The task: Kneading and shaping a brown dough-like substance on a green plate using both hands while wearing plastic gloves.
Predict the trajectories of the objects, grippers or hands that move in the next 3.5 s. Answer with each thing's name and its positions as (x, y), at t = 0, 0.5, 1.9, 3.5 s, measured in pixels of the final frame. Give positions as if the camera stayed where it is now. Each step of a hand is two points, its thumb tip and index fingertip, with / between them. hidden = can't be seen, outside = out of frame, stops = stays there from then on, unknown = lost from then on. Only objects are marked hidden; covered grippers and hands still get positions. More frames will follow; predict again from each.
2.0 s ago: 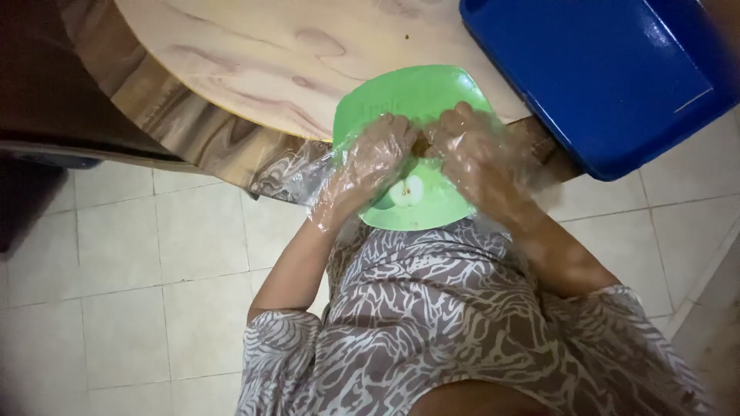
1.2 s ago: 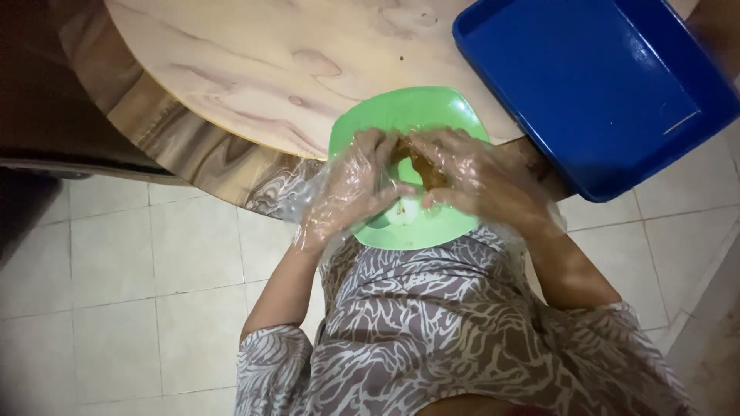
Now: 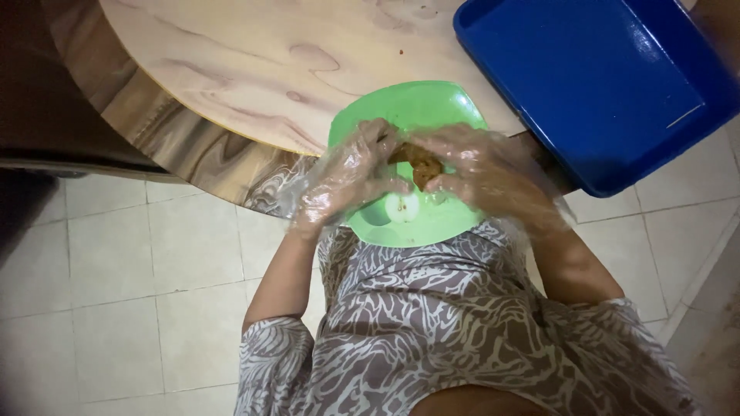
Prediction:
brown dough: (419, 159) (416, 152) (422, 151) (398, 147)
left hand: (413, 188)/(405, 148) (425, 165)/(408, 144) (420, 161)/(416, 148) (377, 128)/(395, 114)
right hand: (429, 180)/(410, 137) (430, 158)/(415, 146) (440, 147)/(443, 146) (410, 141)/(407, 136)

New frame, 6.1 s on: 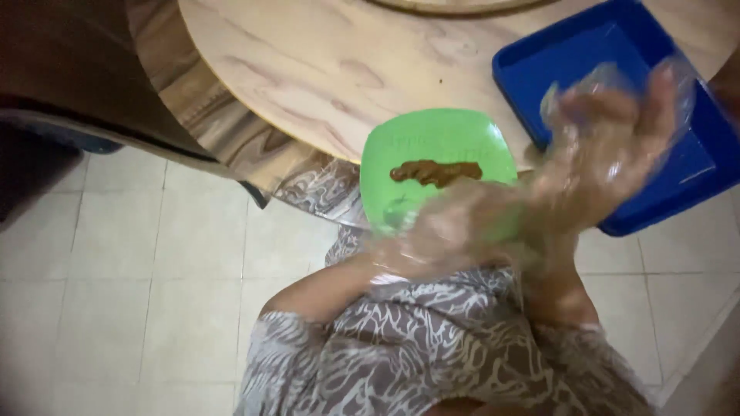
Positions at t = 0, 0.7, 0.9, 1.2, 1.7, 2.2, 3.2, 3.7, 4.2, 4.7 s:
brown dough: (436, 172) (436, 172) (436, 172) (436, 171) (452, 148) (447, 147) (440, 141) (444, 153) (452, 151) (437, 160)
left hand: (499, 232)/(502, 195) (507, 272)/(532, 225) (478, 252)/(500, 223) (434, 179)/(438, 161) (437, 163)/(437, 150) (438, 166)/(438, 143) (455, 172)/(430, 131) (453, 175)/(452, 140) (440, 165)/(454, 139) (433, 156)/(436, 131)
right hand: (598, 130)/(659, 81) (575, 177)/(639, 67) (449, 165)/(462, 107) (443, 176)/(436, 158) (452, 163)/(462, 132) (478, 146)/(461, 129) (455, 182)/(447, 128) (440, 165)/(436, 131) (441, 162)/(440, 140) (458, 165)/(450, 138)

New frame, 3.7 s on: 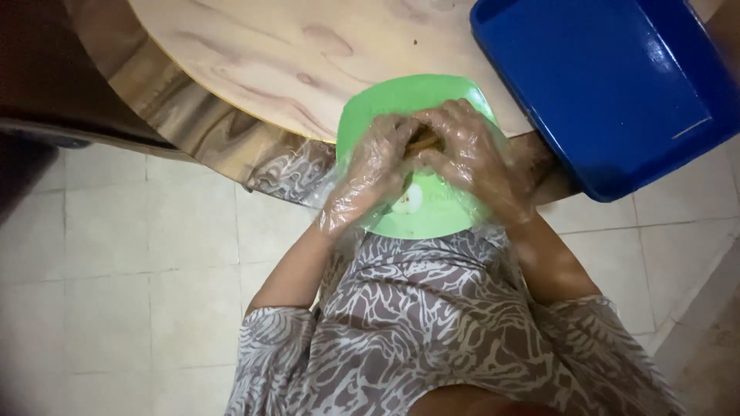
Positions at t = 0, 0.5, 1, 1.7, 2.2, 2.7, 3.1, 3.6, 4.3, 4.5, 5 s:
brown dough: (422, 140) (429, 140) (415, 149) (419, 145) (404, 147) (409, 138) (429, 142) (436, 144) (409, 133) (412, 126) (423, 149)
left hand: (434, 163)/(430, 124) (418, 154)/(431, 124) (412, 142)/(413, 116) (420, 154)/(414, 138) (408, 153)/(403, 146) (406, 137)/(404, 121) (423, 137)/(423, 137) (412, 150)/(420, 129) (382, 141)/(394, 116) (393, 142)/(387, 120) (430, 193)/(413, 112)
right hand: (420, 152)/(412, 116) (417, 153)/(414, 130) (436, 154)/(425, 126) (438, 135)/(426, 128) (428, 141)/(411, 128) (423, 128)/(415, 116) (440, 151)/(431, 142) (613, 140)/(686, 139) (437, 149)/(419, 117) (439, 142)/(432, 116) (418, 175)/(402, 110)

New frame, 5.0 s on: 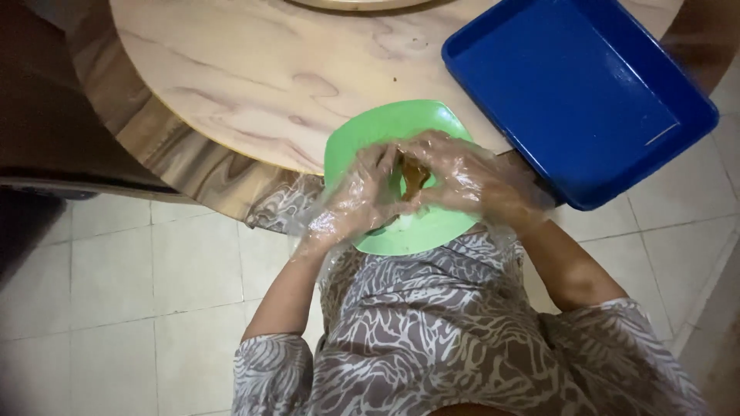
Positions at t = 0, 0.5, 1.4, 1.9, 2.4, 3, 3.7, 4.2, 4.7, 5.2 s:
brown dough: (413, 172) (411, 166) (399, 174) (394, 176) (397, 167) (404, 164) (402, 166) (395, 168) (388, 181) (394, 160)
left hand: (423, 213)/(400, 139) (405, 188)/(409, 179) (410, 187)/(401, 161) (394, 177)/(387, 180) (398, 162)/(413, 156) (392, 157)/(399, 148) (398, 173)/(395, 159) (387, 186)/(387, 151) (391, 194)/(387, 175) (391, 178)/(382, 152)
right hand: (411, 196)/(390, 138) (399, 173)/(408, 159) (406, 183)/(395, 164) (384, 152)/(369, 121) (424, 155)/(405, 146) (418, 162)/(404, 147) (418, 168)/(413, 156) (416, 155)/(401, 150) (400, 198)/(392, 178) (420, 190)/(416, 169)

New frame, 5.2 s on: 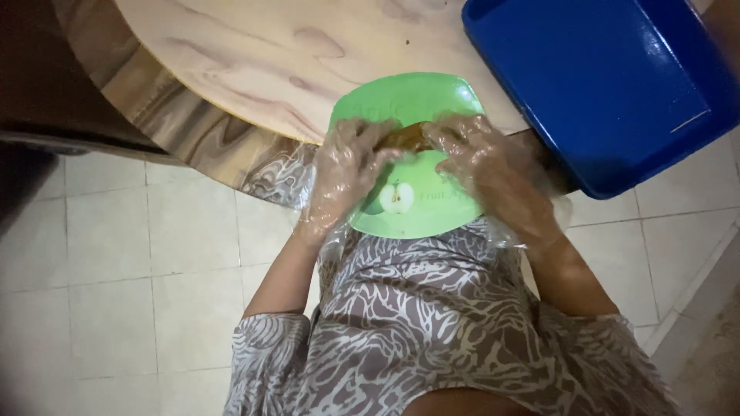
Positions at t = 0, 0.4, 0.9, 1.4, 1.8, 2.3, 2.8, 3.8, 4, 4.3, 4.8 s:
brown dough: (407, 138) (413, 141) (422, 136) (416, 152) (412, 156) (413, 156) (416, 153) (411, 147) (420, 146) (416, 160) (413, 157)
left hand: (403, 157)/(395, 128) (399, 144)/(395, 122) (403, 134)/(406, 119) (382, 156)/(399, 123) (407, 182)/(396, 114) (402, 152)/(408, 146) (410, 158)/(406, 154) (397, 152)/(400, 148) (401, 149)/(402, 144) (405, 161)/(407, 133) (411, 169)/(401, 150)
right hand: (433, 171)/(430, 148) (429, 154)/(432, 130) (444, 173)/(434, 121) (431, 178)/(412, 132) (398, 178)/(405, 128) (407, 155)/(413, 146) (420, 153)/(423, 136) (422, 144)/(421, 146) (427, 138)/(418, 128) (445, 145)/(427, 129) (439, 161)/(421, 138)

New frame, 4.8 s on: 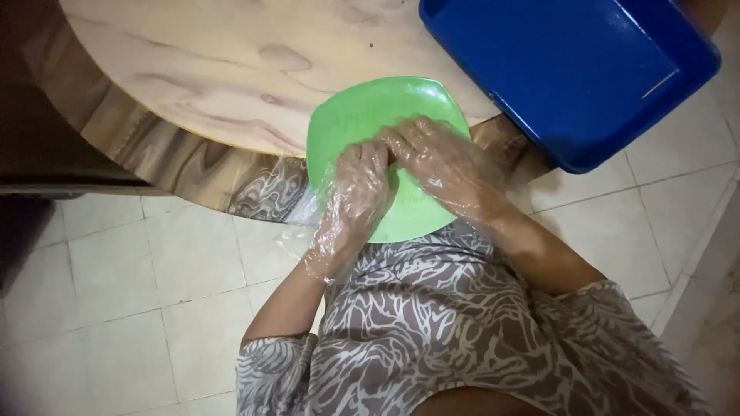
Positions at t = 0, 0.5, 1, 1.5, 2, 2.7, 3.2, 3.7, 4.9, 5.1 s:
brown dough: (392, 159) (386, 151) (385, 165) (395, 151) (401, 152) (394, 149) (399, 150) (382, 143) (391, 165) (385, 155)
left hand: (392, 171)/(380, 154) (375, 165)/(369, 147) (385, 183)/(376, 148) (405, 171)/(393, 149) (400, 161)/(393, 144) (398, 165)/(392, 151) (385, 164)/(393, 143) (377, 171)/(376, 142) (410, 201)/(384, 135) (408, 168)/(377, 135)
right hand: (417, 161)/(396, 141) (418, 151)/(410, 147) (395, 187)/(383, 140) (397, 162)/(399, 152) (399, 158)/(399, 144) (409, 150)/(396, 119) (403, 150)/(412, 140) (394, 152)/(382, 136) (392, 181)/(371, 132) (383, 168)/(376, 138)

